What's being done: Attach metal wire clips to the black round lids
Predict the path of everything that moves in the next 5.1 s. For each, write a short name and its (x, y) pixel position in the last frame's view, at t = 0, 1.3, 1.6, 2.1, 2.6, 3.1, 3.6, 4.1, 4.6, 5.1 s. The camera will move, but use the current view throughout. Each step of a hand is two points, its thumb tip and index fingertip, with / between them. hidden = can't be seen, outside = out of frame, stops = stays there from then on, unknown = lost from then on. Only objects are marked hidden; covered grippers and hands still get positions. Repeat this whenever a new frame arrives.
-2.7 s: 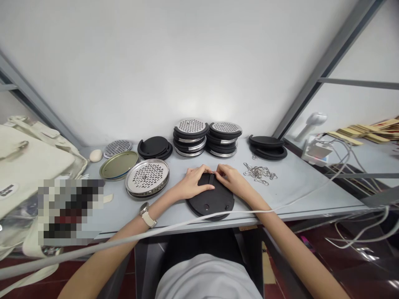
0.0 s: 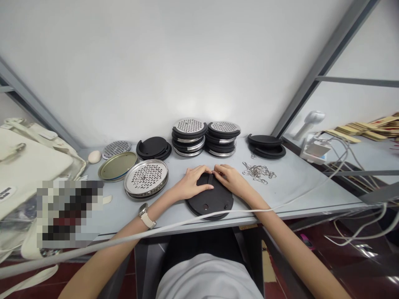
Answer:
black round lid: (209, 196) (210, 196) (210, 196) (210, 196) (210, 196) (209, 197) (208, 195) (195, 199) (190, 201) (185, 199)
small metal wire clip: (212, 172) (212, 172) (212, 171) (212, 172) (212, 172) (213, 172) (211, 175) (209, 178) (207, 181) (207, 184)
left hand: (214, 187)/(213, 176) (214, 187)/(213, 175) (214, 187)/(213, 175) (214, 187)/(213, 176) (208, 174)/(212, 178) (204, 167)/(203, 177) (217, 186)/(210, 175) (206, 194)/(208, 182) (198, 189)/(205, 177) (194, 191)/(205, 182)
right hand: (215, 172)/(217, 177) (216, 173)/(217, 177) (216, 172)/(216, 178) (216, 173)/(217, 177) (216, 172)/(217, 177) (215, 172)/(216, 175) (215, 173)/(216, 176) (211, 179)/(215, 185) (210, 183)/(212, 185) (210, 186)/(209, 184)

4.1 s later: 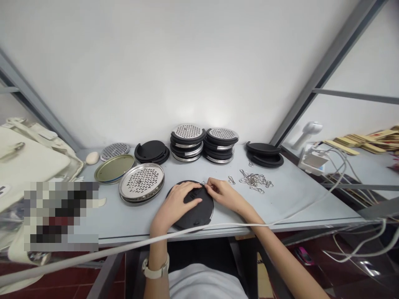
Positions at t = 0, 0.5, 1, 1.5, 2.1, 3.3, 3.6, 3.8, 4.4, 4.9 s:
black round lid: (190, 205) (184, 208) (179, 206) stops
left hand: (200, 201)/(203, 189) (193, 196)/(201, 184) (188, 198)/(200, 189) (192, 197)/(199, 190) (195, 196)/(195, 196) (197, 196)/(203, 188) stops
right hand: (206, 186)/(211, 193) (206, 189)/(207, 192) (205, 193)/(205, 191) (207, 192)/(208, 192) (204, 189)/(208, 195) (204, 193)/(203, 199) stops

